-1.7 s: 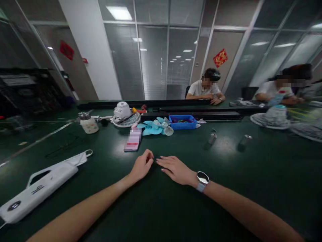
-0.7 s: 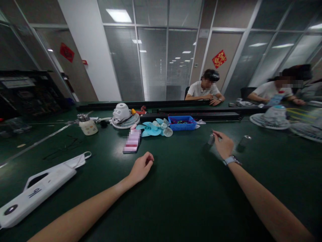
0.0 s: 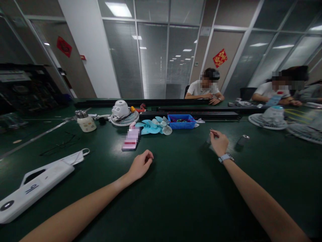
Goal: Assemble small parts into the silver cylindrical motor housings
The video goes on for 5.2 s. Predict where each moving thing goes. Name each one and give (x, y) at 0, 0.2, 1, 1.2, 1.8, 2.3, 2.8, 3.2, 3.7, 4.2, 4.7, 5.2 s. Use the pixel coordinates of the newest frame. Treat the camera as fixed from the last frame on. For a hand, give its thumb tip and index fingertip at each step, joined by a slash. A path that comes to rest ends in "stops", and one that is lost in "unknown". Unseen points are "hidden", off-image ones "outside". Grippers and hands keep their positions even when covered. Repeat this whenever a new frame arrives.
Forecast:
silver cylindrical motor housing: (210, 139) (210, 139) (210, 139) (210, 139) (212, 137) (194, 138) (168, 162) (169, 162) (168, 162) (181, 152) (176, 154) (179, 154)
left hand: (151, 159)/(152, 159) (151, 159)/(153, 159) (151, 159)/(153, 159) (151, 159)/(153, 159) (151, 159)/(153, 159) (151, 159)/(153, 159) (164, 163)/(169, 157) (168, 158)/(169, 157) (157, 161)/(158, 160) (148, 156)/(151, 163) (148, 157)/(146, 165) (148, 158)/(146, 166)
right hand: (212, 133)/(210, 131) (213, 133)/(211, 130) (212, 132)/(212, 132) (213, 132)/(212, 133) (206, 136)/(213, 135) (189, 141)/(194, 138) (166, 169)/(169, 161) (165, 170)/(169, 163) (165, 171)/(168, 162) (179, 145)/(177, 149) (174, 152)/(173, 149) (175, 149)/(175, 150)

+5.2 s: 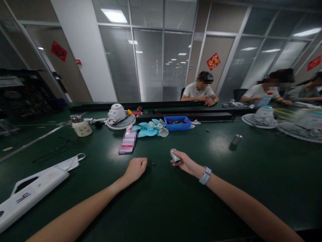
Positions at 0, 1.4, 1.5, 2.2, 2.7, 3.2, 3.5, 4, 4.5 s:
silver cylindrical motor housing: (176, 156) (207, 136) (205, 138) (205, 138) (205, 138) (205, 138) (205, 138) (207, 137) (168, 157)
left hand: (146, 161)/(143, 169) (145, 162)/(143, 170) (145, 161)/(143, 169) (145, 161)/(143, 169) (145, 162)/(143, 169) (145, 162)/(142, 169) (145, 162)/(142, 169) (145, 162)/(143, 171) (147, 159)/(151, 161)
right hand: (172, 151)/(171, 152) (202, 136)/(210, 131) (197, 137)/(206, 128) (161, 166)/(153, 166) (210, 134)/(206, 132) (209, 134)/(205, 133) (209, 134)/(205, 133) (202, 137)/(207, 134) (166, 160)/(166, 153)

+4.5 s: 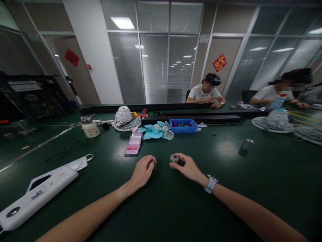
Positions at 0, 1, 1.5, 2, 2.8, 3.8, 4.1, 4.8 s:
silver cylindrical motor housing: (174, 160) (170, 166) (169, 166) (181, 164) (181, 162) (209, 142) stops
small dark motor part: hidden (166, 157) (160, 164) (158, 164) (158, 164) (158, 164) hidden hidden
left hand: (153, 161)/(156, 164) (164, 158)/(165, 157) (159, 164)/(159, 162) (154, 159)/(150, 169) stops
right hand: (172, 164)/(171, 156) (166, 174)/(168, 166) (166, 174)/(168, 166) (177, 157)/(175, 160) (179, 153)/(175, 156) (203, 140)/(211, 132) (161, 176)/(155, 162) (191, 146)/(183, 142)

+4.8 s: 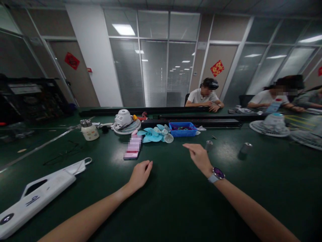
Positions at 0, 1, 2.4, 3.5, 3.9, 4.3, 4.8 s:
silver cylindrical motor housing: (209, 146) (209, 146) (168, 174) (171, 178) (184, 169) (185, 160) (214, 146)
left hand: (152, 162)/(150, 172) (153, 163)/(149, 172) (163, 171)/(166, 165) (159, 169)/(160, 162) (157, 166)/(157, 159) stops
right hand: (190, 150)/(182, 146) (211, 142)/(207, 139) (164, 183)/(164, 172) (166, 183)/(167, 173) (179, 157)/(178, 162) (185, 150)/(180, 155) (209, 144)/(210, 142)

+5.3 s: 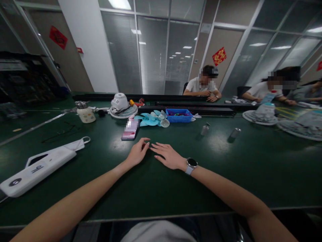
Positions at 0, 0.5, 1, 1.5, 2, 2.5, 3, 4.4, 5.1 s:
left hand: (149, 143)/(150, 140) (150, 145)/(151, 141) (151, 145)/(152, 143) (150, 146)/(152, 143) (150, 146)/(152, 144) (150, 147)/(152, 144) (150, 147)/(151, 143) (156, 148)/(156, 146) (150, 144)/(152, 143)
right hand: (155, 158)/(149, 149) (191, 129)/(188, 125) (208, 126)/(205, 123) (206, 125)/(206, 122) (182, 144)/(185, 147) (196, 129)/(208, 120) (199, 129)/(203, 126) (200, 129)/(203, 128) (162, 153)/(156, 152)

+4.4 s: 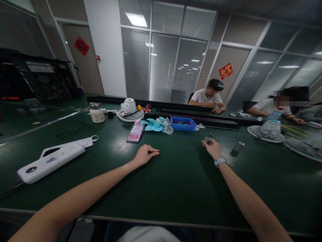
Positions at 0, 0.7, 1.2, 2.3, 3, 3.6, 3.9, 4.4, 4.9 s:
silver cylindrical motor housing: (208, 141) (205, 141) (205, 141) (205, 141) (185, 145) (166, 154) (165, 156) (165, 155) (180, 148)
small dark motor part: hidden hidden hidden hidden hidden hidden (164, 147) (157, 151) (156, 152)
left hand: (158, 153)/(159, 151) (153, 148)/(155, 147) (154, 149)/(155, 148) (154, 149)/(156, 149) (157, 150)/(158, 148) (165, 153)/(168, 149) (163, 147)/(164, 146) (157, 150)/(157, 145) (153, 147)/(153, 145)
right hand: (203, 138)/(206, 138) (164, 158)/(159, 157) (209, 136)/(206, 132) (209, 137)/(207, 136) (183, 145)/(184, 140) (163, 159)/(163, 150) (162, 162)/(161, 153) (163, 161)/(162, 152) (178, 142)/(176, 145)

